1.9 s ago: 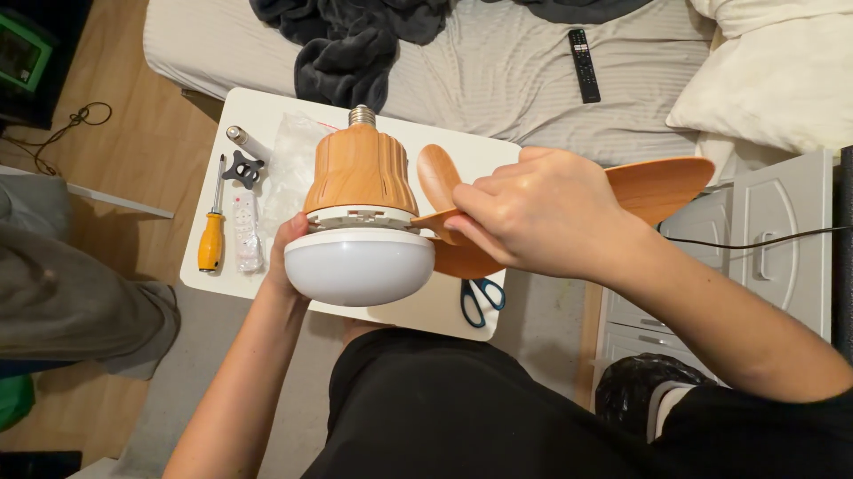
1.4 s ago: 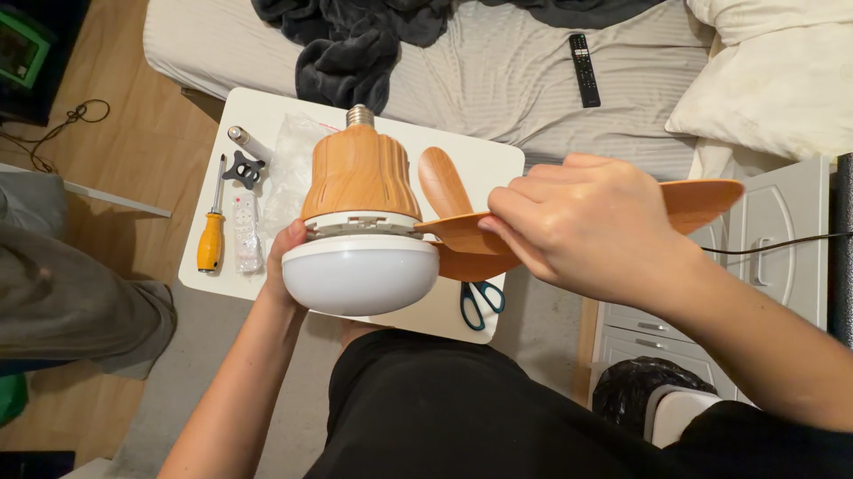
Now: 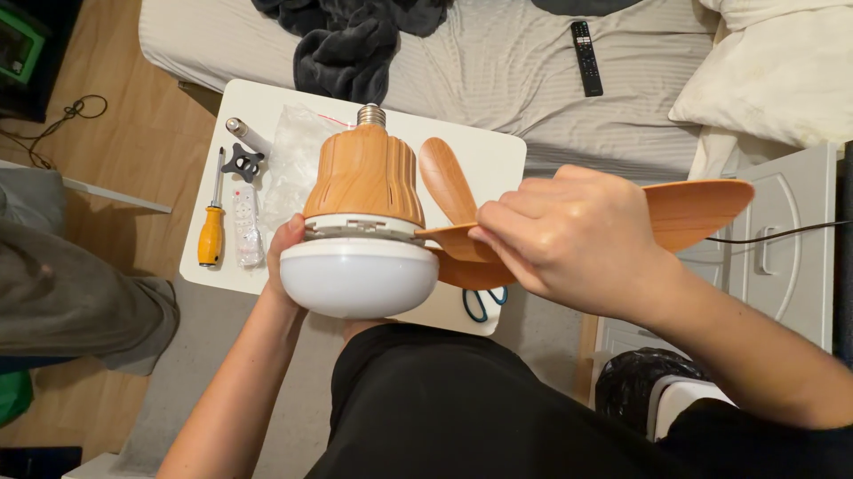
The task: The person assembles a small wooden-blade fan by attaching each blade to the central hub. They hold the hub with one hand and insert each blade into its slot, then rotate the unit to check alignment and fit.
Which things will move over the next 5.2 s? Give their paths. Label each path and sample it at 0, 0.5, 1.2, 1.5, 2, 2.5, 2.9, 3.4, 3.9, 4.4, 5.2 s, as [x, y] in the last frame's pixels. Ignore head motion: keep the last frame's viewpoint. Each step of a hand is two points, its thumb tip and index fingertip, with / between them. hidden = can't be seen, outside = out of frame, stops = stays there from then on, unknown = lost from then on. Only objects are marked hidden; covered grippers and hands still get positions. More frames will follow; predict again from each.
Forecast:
wood-look fan hub with white dome light: [363, 226] [364, 229] [381, 237] [388, 231] [382, 239] [386, 237] [374, 240] [375, 240] [375, 241] [379, 244] [368, 238]
wood-look fan blade: [600, 224] [578, 204] [614, 216] [613, 210] [602, 222] [592, 220] [589, 234] [568, 229] [572, 234] [574, 237] [566, 226]
left hand: [294, 216]/[343, 212] [301, 233]/[352, 217] [312, 234]/[367, 226] [324, 237]/[375, 213] [318, 249]/[362, 212] [326, 246]/[373, 208] [313, 249]/[362, 198] [319, 251]/[363, 212] [317, 251]/[361, 204] [322, 248]/[363, 212] [305, 247]/[350, 208]
right hand: [481, 230]/[506, 231] [486, 224]/[508, 218] [505, 235]/[534, 228] [506, 249]/[526, 217] [496, 234]/[523, 235] [483, 242]/[506, 233] [473, 246]/[503, 250] [468, 243]/[485, 235] [470, 247]/[483, 242] [461, 247]/[482, 248] [466, 239]/[488, 237]

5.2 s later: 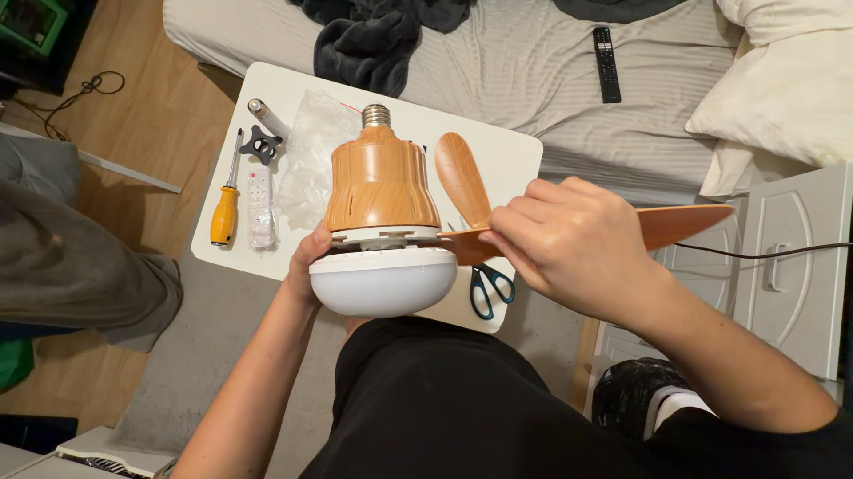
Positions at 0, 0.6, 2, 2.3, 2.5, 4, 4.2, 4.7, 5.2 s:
wood-look fan hub with white dome light: [382, 230] [382, 234] [386, 237] [378, 238] [375, 233] [399, 232] stops
wood-look fan blade: [593, 230] [545, 240] [538, 248] [531, 250] [526, 245] [526, 241] [529, 249] [507, 239] [491, 238]
wood-look fan blade: [461, 177] [461, 177] [456, 184] [457, 140] [490, 101] [555, 176] [557, 177] [574, 177] [576, 194]
left hand: [321, 236]/[365, 198] [334, 231]/[376, 216] [341, 233]/[376, 214] [332, 233]/[365, 219] [328, 225]/[364, 219] [370, 234]/[376, 182] [373, 232]/[373, 179] [389, 225]/[368, 165] [395, 242]/[366, 158]
right hand: [488, 237]/[511, 237] [487, 245]/[495, 226] [465, 193]/[472, 188] [487, 153]/[481, 143] [524, 116]/[515, 116] [532, 191]/[493, 180] [528, 197]/[494, 185] [523, 192]/[489, 185] [537, 213]/[493, 199]

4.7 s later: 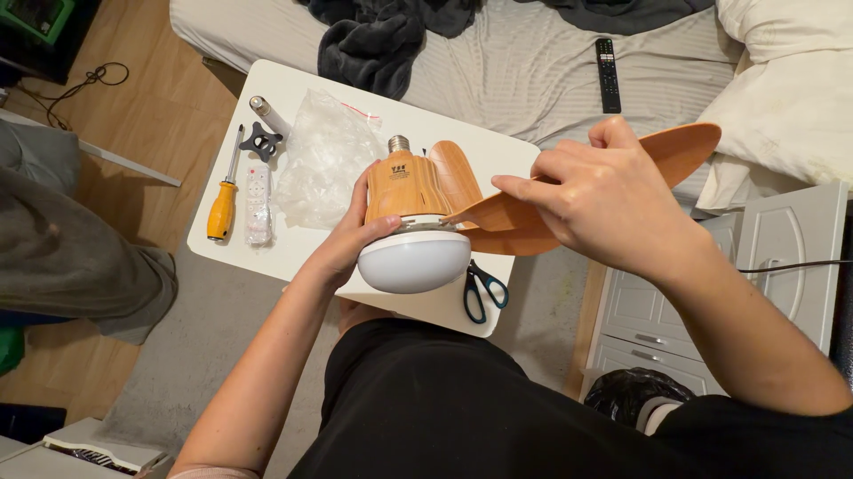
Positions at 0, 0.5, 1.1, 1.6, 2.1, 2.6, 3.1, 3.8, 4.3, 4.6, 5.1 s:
wood-look fan blade: [514, 241] [499, 239] [495, 241] [486, 240] hidden hidden hidden hidden [507, 246] [510, 246] [499, 241]
wood-look fan blade: [593, 180] [594, 196] [597, 199] [579, 203] [572, 198] [572, 199] [580, 203] [593, 199] [613, 199] [607, 201] [606, 200]
left hand: [399, 222]/[378, 162] [404, 239]/[377, 155] [403, 233]/[371, 157] [399, 233]/[366, 153] [386, 238]/[352, 149] [379, 244]/[367, 171] [385, 240]/[369, 166] [383, 241]/[364, 153] [393, 231]/[377, 163] [393, 231]/[379, 166] [399, 235]/[374, 159]
right hand: [536, 194]/[503, 185] [549, 215]/[507, 200] [548, 216]/[505, 200] [509, 222]/[511, 205] [527, 214]/[503, 198] [529, 219]/[505, 205] [514, 219]/[496, 203] [500, 217]/[508, 203] [510, 212]/[519, 205] [510, 214]/[521, 208] [507, 222]/[517, 211]

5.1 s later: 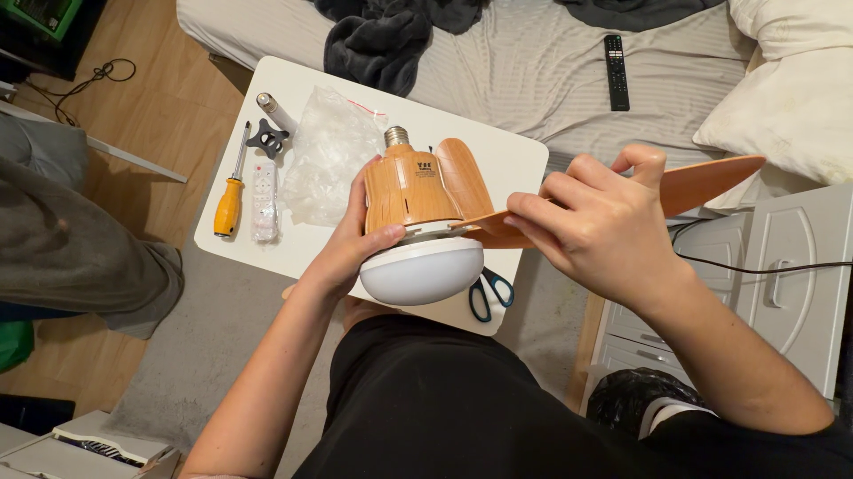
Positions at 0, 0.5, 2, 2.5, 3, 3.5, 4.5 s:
wood-look fan hub with white dome light: [414, 226] [417, 231] [395, 239] [404, 233] [409, 231] [404, 225] [413, 227]
wood-look fan blade: [613, 198] [622, 206] [586, 213] [594, 208] [598, 210] [617, 214] [616, 198]
left hand: [403, 232]/[379, 156] [405, 237]/[384, 162] [386, 242]/[372, 170] [374, 249]/[392, 194] [387, 263]/[389, 185] [389, 240]/[382, 170] [391, 235]/[383, 177]
right hand: [512, 220]/[523, 209] [519, 226]/[515, 218] [476, 238]/[474, 233] [500, 228]/[500, 216] [514, 229]/[510, 221] [512, 225]/[503, 222] [514, 222]/[510, 213]

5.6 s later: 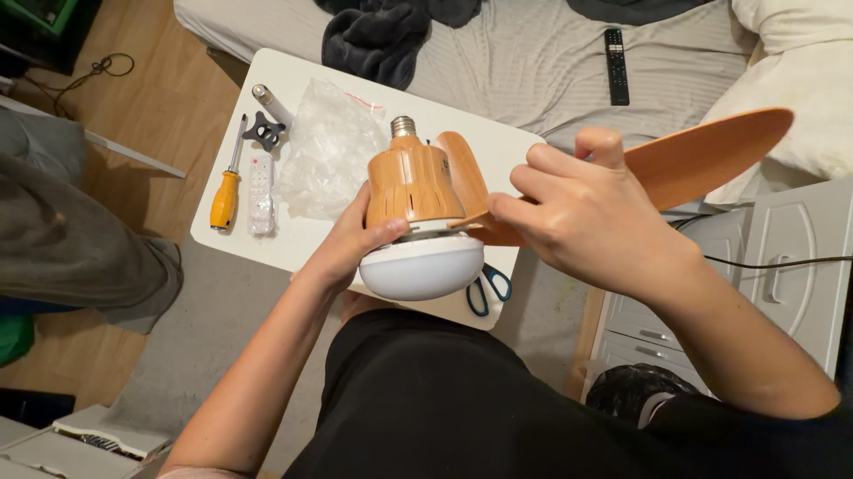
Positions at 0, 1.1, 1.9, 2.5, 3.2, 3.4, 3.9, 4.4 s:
wood-look fan hub with white dome light: [417, 224] [401, 221] [389, 200] [399, 196] [386, 198] [391, 194] [391, 194] [404, 204]
wood-look fan blade: [498, 236] [486, 232] [511, 211] [524, 225] [514, 222] [540, 204] [530, 206] [557, 196]
wood-look fan blade: [633, 178] [599, 172] [553, 124] [559, 125] [561, 123] [570, 130] [573, 135] [571, 127]
left hand: [405, 223]/[395, 172] [381, 214]/[387, 181] [316, 193]/[379, 189] [330, 192]/[377, 198] [339, 170]/[381, 181] [346, 180]/[395, 185] [363, 192]/[373, 146] [376, 200]/[386, 159]
right hand: [516, 212]/[506, 211] [469, 209]/[479, 200] [446, 164]/[448, 153] [454, 161]/[458, 151] [440, 166]/[442, 157] [442, 170]/[449, 163] [449, 177]/[452, 168] [457, 181]/[457, 170]

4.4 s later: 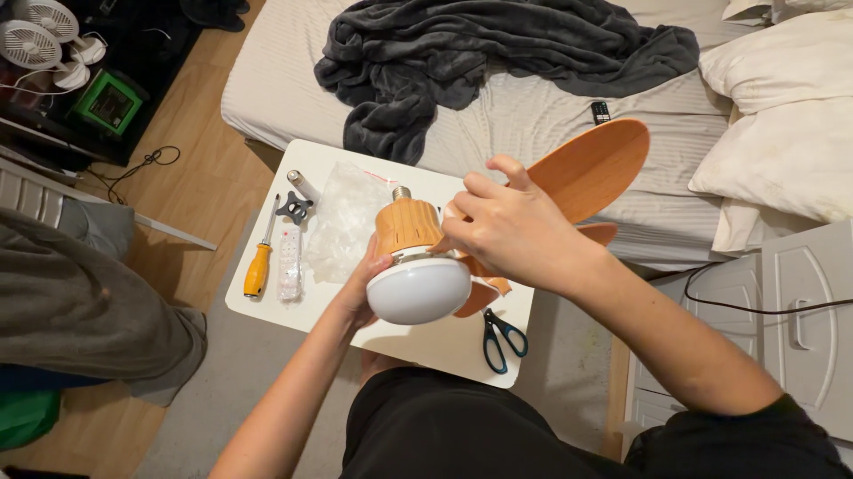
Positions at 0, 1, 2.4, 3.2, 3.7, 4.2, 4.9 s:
wood-look fan hub with white dome light: [414, 259] [396, 246] [402, 251] [423, 265] [416, 251] stops
wood-look fan blade: [553, 246] [520, 228] [539, 247] [549, 262] [554, 244] [551, 243] [548, 235]
wood-look fan blade: [556, 188] [556, 133] [516, 177] [492, 143] [518, 145] [543, 146] [542, 145]
left hand: [389, 256]/[396, 220] [356, 235]/[390, 232] [368, 240]/[399, 236] [393, 247]/[423, 246] [382, 244]/[410, 234] [376, 246]/[398, 218] [381, 247]/[398, 213]
right hand: [462, 237]/[462, 227] [563, 146]/[557, 98] [563, 140]/[540, 126] [493, 108]/[507, 73] [470, 223]/[470, 201] [483, 209]/[483, 192] [477, 215]/[477, 200]

